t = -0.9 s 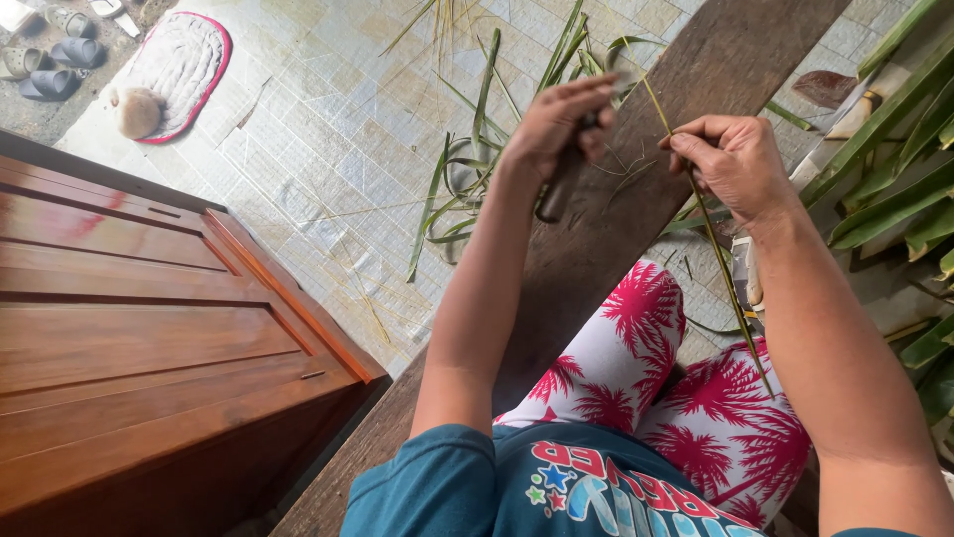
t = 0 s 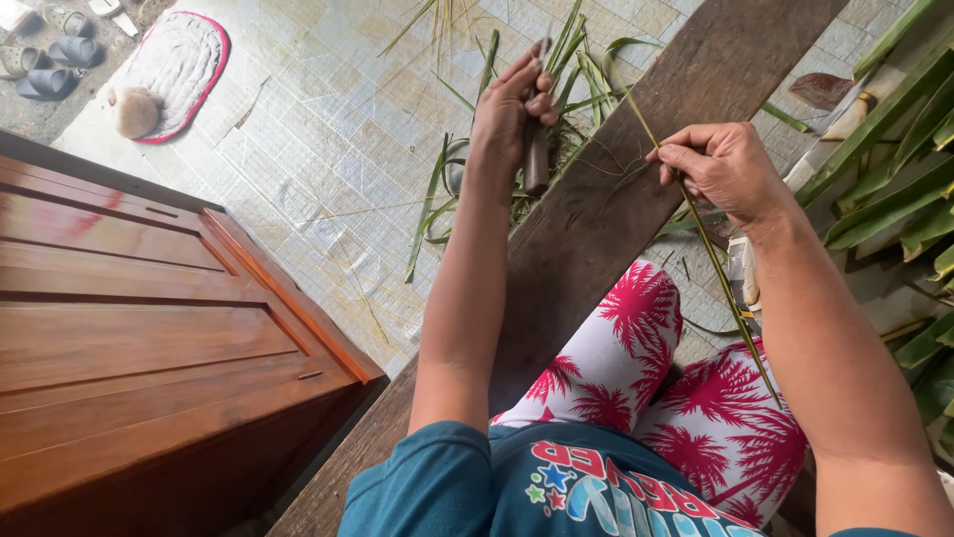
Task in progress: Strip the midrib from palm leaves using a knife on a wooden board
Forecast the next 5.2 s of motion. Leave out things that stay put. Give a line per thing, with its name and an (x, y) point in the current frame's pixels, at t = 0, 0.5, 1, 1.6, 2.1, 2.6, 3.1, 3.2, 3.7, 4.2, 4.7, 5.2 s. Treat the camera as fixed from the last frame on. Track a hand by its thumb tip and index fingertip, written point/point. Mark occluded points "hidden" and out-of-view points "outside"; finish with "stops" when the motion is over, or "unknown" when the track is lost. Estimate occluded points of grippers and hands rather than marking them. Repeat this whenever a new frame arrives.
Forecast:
small knife with dark wooden handle: (537, 131) (607, 174) (583, 158) (613, 174) (571, 154) (595, 170) (569, 153) (557, 144) (600, 168) (596, 162) (600, 165) (563, 136)
thin green palm leaf midrib: (696, 216) (702, 216) (698, 210) (706, 212) (700, 212) (699, 210) (697, 213) (695, 212) (695, 195) (685, 169) (674, 154) (657, 156)
left hand: (539, 60)/(551, 41) (640, 131)/(654, 119) (615, 102)/(627, 99) (648, 129)/(664, 121) (598, 95)/(614, 84) (631, 114)/(648, 100) (597, 94)/(612, 85) (575, 80)/(589, 70) (637, 116)/(650, 109) (628, 111)/(644, 100) (634, 120)/(648, 112) (574, 75)/(583, 62)
right hand: (663, 153)/(653, 157) (676, 139)/(667, 142) (670, 145)/(659, 155) (683, 136)/(670, 141) (668, 150)/(656, 161) (674, 145)/(662, 152) (663, 156)/(654, 166) (662, 159)/(652, 169) (673, 142)/(669, 144) (672, 148)/(670, 139) (669, 149)/(668, 146) (655, 162)/(652, 158)

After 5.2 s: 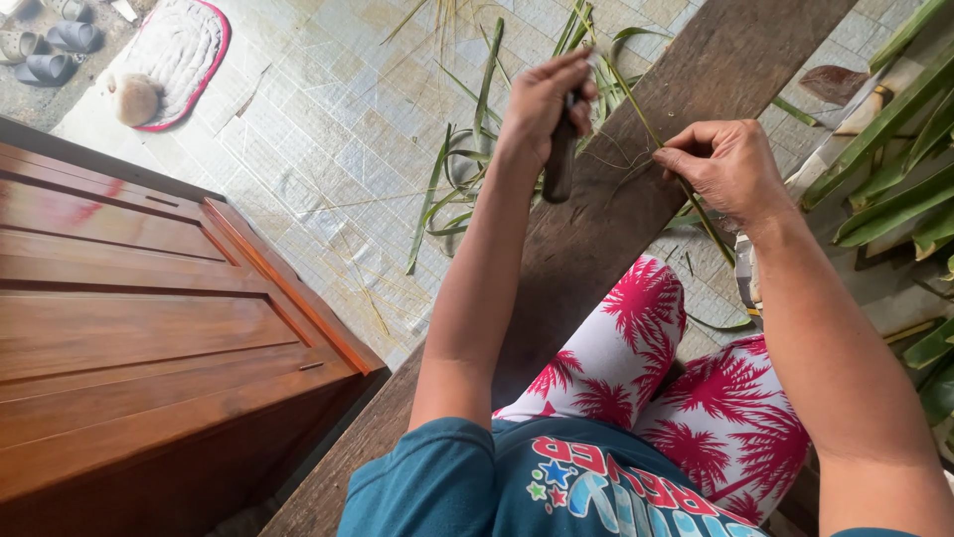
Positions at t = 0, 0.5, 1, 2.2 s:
small knife with dark wooden handle: (566, 128) (609, 160) (568, 142) (614, 157)
thin green palm leaf midrib: (663, 149) (682, 144) (664, 149) (674, 141)
left hand: (578, 65)/(588, 52) (645, 116)/(658, 106) (596, 79)/(608, 71) (647, 106)/(657, 102)
right hand: (661, 156)/(658, 151) (677, 139)/(675, 135) (663, 155)/(663, 146) (668, 142)/(668, 136)

